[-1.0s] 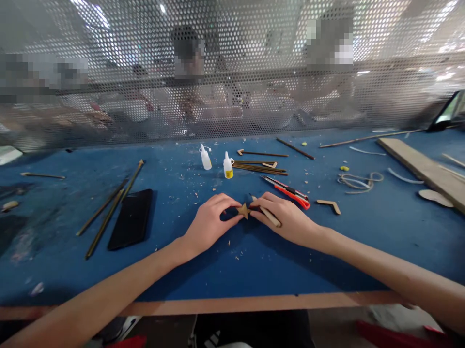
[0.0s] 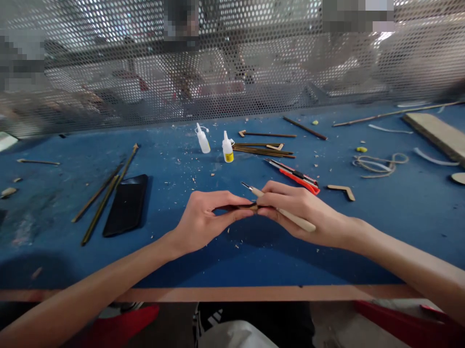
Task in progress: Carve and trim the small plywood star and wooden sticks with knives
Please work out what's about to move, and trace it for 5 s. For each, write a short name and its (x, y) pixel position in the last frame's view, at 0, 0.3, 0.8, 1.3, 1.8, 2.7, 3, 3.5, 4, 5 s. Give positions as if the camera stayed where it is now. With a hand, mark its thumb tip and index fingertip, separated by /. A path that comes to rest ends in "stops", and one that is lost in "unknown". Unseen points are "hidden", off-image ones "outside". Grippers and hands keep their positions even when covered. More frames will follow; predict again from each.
small plywood star: (253, 207) (252, 207) (240, 191) (240, 190) (234, 184) stops
wooden-handled carving knife: (280, 210) (286, 211) (295, 174) (241, 191) stops
red and black utility knife: (294, 177) (294, 177) (294, 177) (288, 173) (263, 183) (257, 192) (255, 194) (253, 191) (264, 178) (257, 192)
left hand: (251, 214)/(254, 206) (244, 212)/(253, 203) (238, 192)/(239, 188) (239, 192)/(239, 189) (235, 188)/(232, 187) (234, 188)/(224, 197) (233, 189)/(227, 196) stops
right hand: (266, 213)/(256, 215) (268, 210)/(257, 208) (275, 176)/(274, 181) (283, 177)/(290, 171) (267, 187)/(264, 180) (263, 197)/(251, 182) (261, 199)/(250, 181) (261, 200)/(251, 182) (271, 188)/(264, 167) (262, 201)/(249, 181)

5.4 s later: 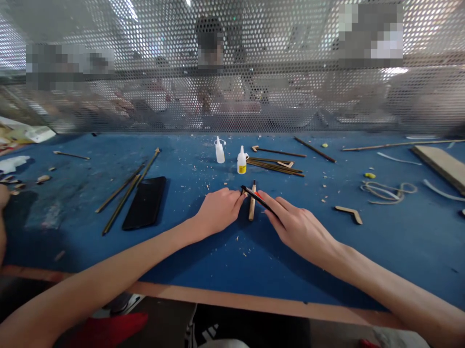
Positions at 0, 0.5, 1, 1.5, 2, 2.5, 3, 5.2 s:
small plywood star: (243, 193) (244, 195) (243, 195) (243, 195) (245, 196) (244, 194) (244, 194) (231, 195)
red and black utility knife: (264, 204) (267, 205) (266, 206) (264, 206) (267, 208) (294, 149) (280, 172) (304, 149)
left hand: (243, 198)/(237, 206) (243, 198)/(237, 205) (243, 198)/(237, 205) (243, 198)/(237, 204) (243, 198)/(237, 205) (244, 197)/(237, 204) (244, 197)/(237, 204) (259, 149)/(256, 148)
right hand: (272, 213)/(261, 192) (272, 216)/(260, 195) (273, 217)/(261, 195) (272, 215)/(260, 194) (272, 218)/(260, 196) (289, 151)/(285, 148) (281, 177)/(274, 168) (302, 157)/(304, 151)

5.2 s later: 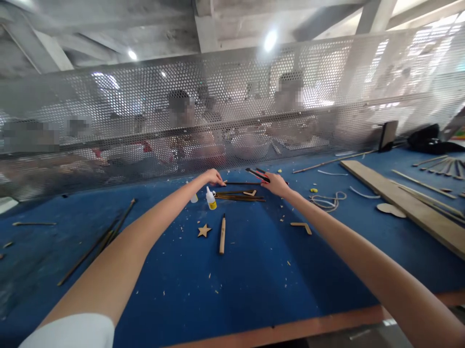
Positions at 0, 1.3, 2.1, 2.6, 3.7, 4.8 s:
red and black utility knife: (260, 176) (305, 214) (286, 221) (260, 220) (242, 228) (253, 202)
dark stick with V-shaped plywood tip: (242, 184) (250, 228) (247, 233) (244, 235) (241, 233) (254, 265)
left hand: (225, 182)/(224, 181) (218, 230)/(221, 226) (221, 237)/(224, 234) (221, 240)/(223, 230) (222, 239)/(225, 233) (233, 235)/(237, 230)
right hand: (260, 183)/(261, 178) (285, 227)/(288, 223) (280, 235)/(282, 229) (258, 229)/(268, 229) (239, 234)/(249, 236) (254, 211)/(257, 209)

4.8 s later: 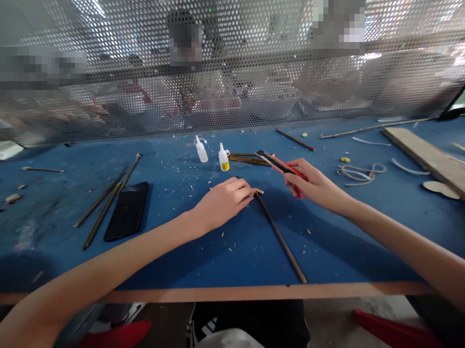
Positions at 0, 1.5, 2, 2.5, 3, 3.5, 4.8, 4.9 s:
red and black utility knife: (280, 166) (302, 180) (298, 179) (292, 185) (286, 177) stops
left hand: (252, 200)/(256, 195) (257, 189)/(253, 192) (257, 194)/(253, 191) (260, 190)/(260, 184) (259, 189)/(261, 183) stops
right hand: (281, 176)/(283, 175) (301, 192)/(300, 186) (296, 188)/(294, 190) (299, 189)/(293, 185) (289, 180)/(285, 180) (285, 180)/(280, 182) stops

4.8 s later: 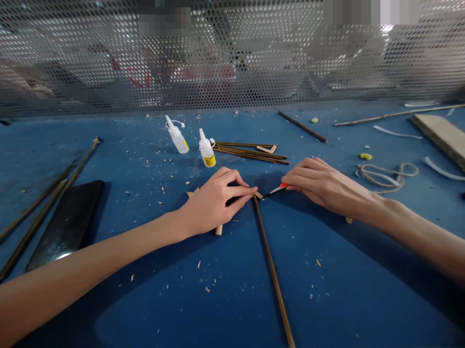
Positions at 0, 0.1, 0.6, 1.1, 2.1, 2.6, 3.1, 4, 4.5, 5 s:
red and black utility knife: (287, 186) (287, 184) (287, 185) (286, 186) (288, 219) (270, 227) (283, 223) (305, 213) (306, 187) (287, 197)
dark stick with V-shaped plywood tip: (274, 270) (273, 269) (273, 269) (272, 268) (273, 270) (276, 270) (294, 233) (288, 216) (287, 215) (282, 209)
left hand: (251, 197)/(262, 191) (251, 197)/(262, 192) (251, 197)/(262, 191) (251, 197)/(262, 191) (246, 197)/(260, 193) (247, 203)/(255, 196) (247, 208)/(250, 201) (246, 206)/(249, 203) (246, 205)/(249, 201) (245, 203)/(253, 200)
right hand: (292, 188)/(282, 189) (293, 187)/(283, 190) (292, 188)/(280, 191) (293, 189)/(281, 190) (275, 230)/(297, 232) (273, 246)/(285, 246) (292, 237)/(299, 239) (300, 220)/(305, 221) (296, 204)/(309, 207) (293, 206)/(277, 181)

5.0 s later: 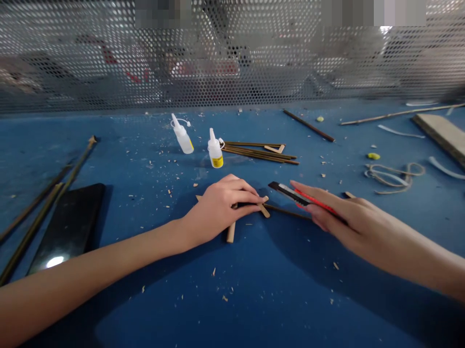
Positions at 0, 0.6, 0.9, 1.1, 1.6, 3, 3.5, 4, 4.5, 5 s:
red and black utility knife: (305, 201) (305, 215) (300, 217) (298, 217) (292, 217) (295, 222) (293, 222) (294, 222) (294, 221) (301, 232)
dark stick with V-shaped plywood tip: (302, 215) (305, 220) (305, 221) (304, 221) (316, 227) (318, 230) stops
left hand: (260, 208)/(268, 204) (262, 212)/(268, 209) (264, 213)/(270, 212) (263, 214)/(268, 210) (263, 213)/(270, 210) (264, 215)/(267, 212) (265, 214)/(268, 212) (265, 216)/(267, 212) (264, 218)/(266, 213) (263, 214)/(268, 209)
right hand: (312, 211)/(292, 185) (311, 222)/(290, 195) (310, 225)/(289, 196) (309, 228)/(289, 197) (306, 234)/(288, 199) (311, 243)/(290, 205) (306, 239)/(288, 203) (307, 242)/(289, 205) (306, 237)/(287, 203) (313, 247)/(295, 211)

